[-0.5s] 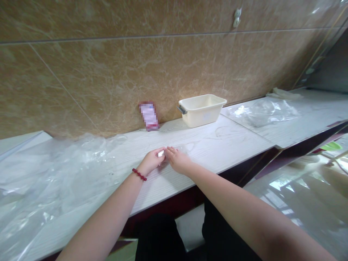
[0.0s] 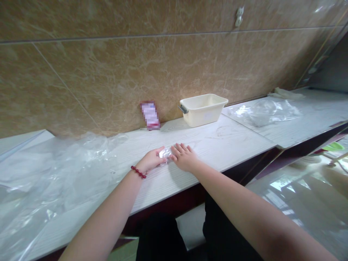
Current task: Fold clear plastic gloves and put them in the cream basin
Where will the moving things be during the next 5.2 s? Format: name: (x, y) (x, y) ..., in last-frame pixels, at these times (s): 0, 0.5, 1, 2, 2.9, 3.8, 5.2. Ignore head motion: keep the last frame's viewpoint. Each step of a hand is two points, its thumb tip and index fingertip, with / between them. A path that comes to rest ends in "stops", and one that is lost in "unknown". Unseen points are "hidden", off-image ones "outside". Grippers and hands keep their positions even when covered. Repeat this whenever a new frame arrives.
clear plastic glove: (171, 152) (172, 153) (168, 141) (171, 143) (171, 150) (171, 151) (169, 150)
left hand: (168, 160)/(165, 147) (167, 161)/(164, 145) (166, 151)/(156, 138) (157, 141)/(155, 133) (170, 155)/(171, 145) (167, 152)/(167, 138) (164, 148)/(160, 136)
right hand: (171, 156)/(173, 147) (181, 146)/(184, 140) (170, 147)/(164, 155) (175, 142)/(176, 142) (174, 148)/(173, 148) (176, 147)/(175, 148) (173, 148)/(171, 147)

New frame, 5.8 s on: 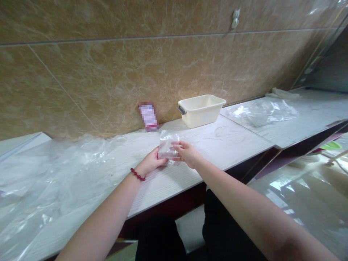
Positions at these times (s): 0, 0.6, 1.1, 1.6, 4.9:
clear plastic glove: (169, 146) (171, 145) (196, 96) (204, 94) hidden
left hand: (170, 160)/(170, 145) (169, 158)/(167, 143) (167, 155)/(166, 145) stops
right hand: (173, 146)/(172, 144) (176, 143)/(175, 143) (201, 93)/(200, 92) (204, 90)/(205, 91) unknown

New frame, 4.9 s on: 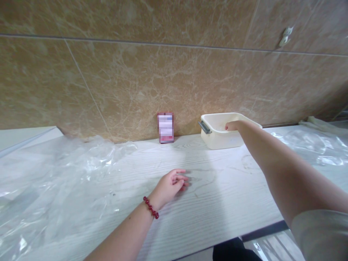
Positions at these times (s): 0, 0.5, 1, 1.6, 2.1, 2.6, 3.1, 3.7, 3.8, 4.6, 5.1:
clear plastic glove: (86, 197) (86, 197) (86, 197) (86, 197) (86, 197) (86, 197) (86, 196) (133, 188) (140, 188) (182, 200) (167, 166)
left hand: (186, 181)/(186, 173) (185, 181)/(186, 174) (185, 181)/(187, 174) (185, 184)/(188, 177) (184, 193)/(190, 178) (104, 242)/(132, 209) (89, 213)/(98, 194) (127, 207)/(139, 198) (130, 210)/(143, 200) (137, 215)/(148, 190) (151, 133)/(150, 132)

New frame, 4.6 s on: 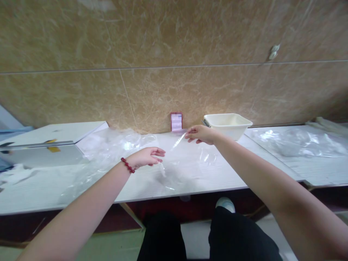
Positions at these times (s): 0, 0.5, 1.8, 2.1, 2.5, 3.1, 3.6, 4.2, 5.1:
clear plastic glove: (185, 161) (177, 144) (170, 125) (170, 124) (170, 138) (175, 159) (177, 161) (178, 158) (178, 157)
left hand: (162, 162)/(166, 154) (168, 123)/(168, 123) (163, 119)/(163, 120) (164, 118)/(164, 118) (163, 145)/(164, 144) (166, 176)/(171, 173) (184, 198)/(187, 180) (195, 194)/(192, 179) (193, 194)/(192, 179)
right hand: (185, 137)/(186, 136) (183, 116)/(185, 116) (180, 117)/(178, 116) (180, 115)/(178, 115) (182, 142)/(180, 142) (188, 173)/(183, 172) (191, 171)/(184, 166) (178, 170)/(171, 163) (180, 146)/(177, 140)

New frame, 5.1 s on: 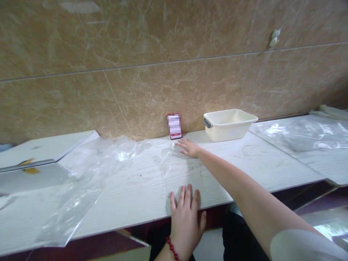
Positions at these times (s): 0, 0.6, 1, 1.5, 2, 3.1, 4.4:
left hand: (203, 212)/(199, 192) (205, 213)/(199, 193) (205, 215)/(201, 192) (182, 184)/(187, 177) (184, 171)/(188, 162) (169, 147)/(172, 143) (199, 177)/(200, 166)
right hand: (181, 152)/(177, 144) (194, 156)/(195, 145) (189, 163)/(189, 153) (183, 180)/(181, 166) (179, 183)/(180, 171) unknown

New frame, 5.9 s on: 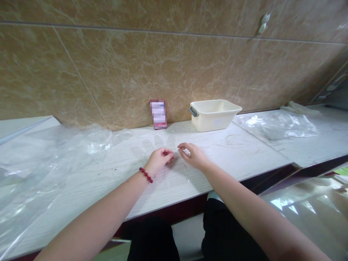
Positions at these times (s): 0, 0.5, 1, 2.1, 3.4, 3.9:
left hand: (174, 154)/(173, 154) (168, 155)/(169, 152) (167, 155)/(167, 152) (173, 163)/(176, 155) (148, 152)/(148, 151) (138, 149)/(133, 147)
right hand: (182, 152)/(178, 149) (182, 157)/(178, 155) (181, 159)/(177, 155) (181, 162)/(176, 155) unknown

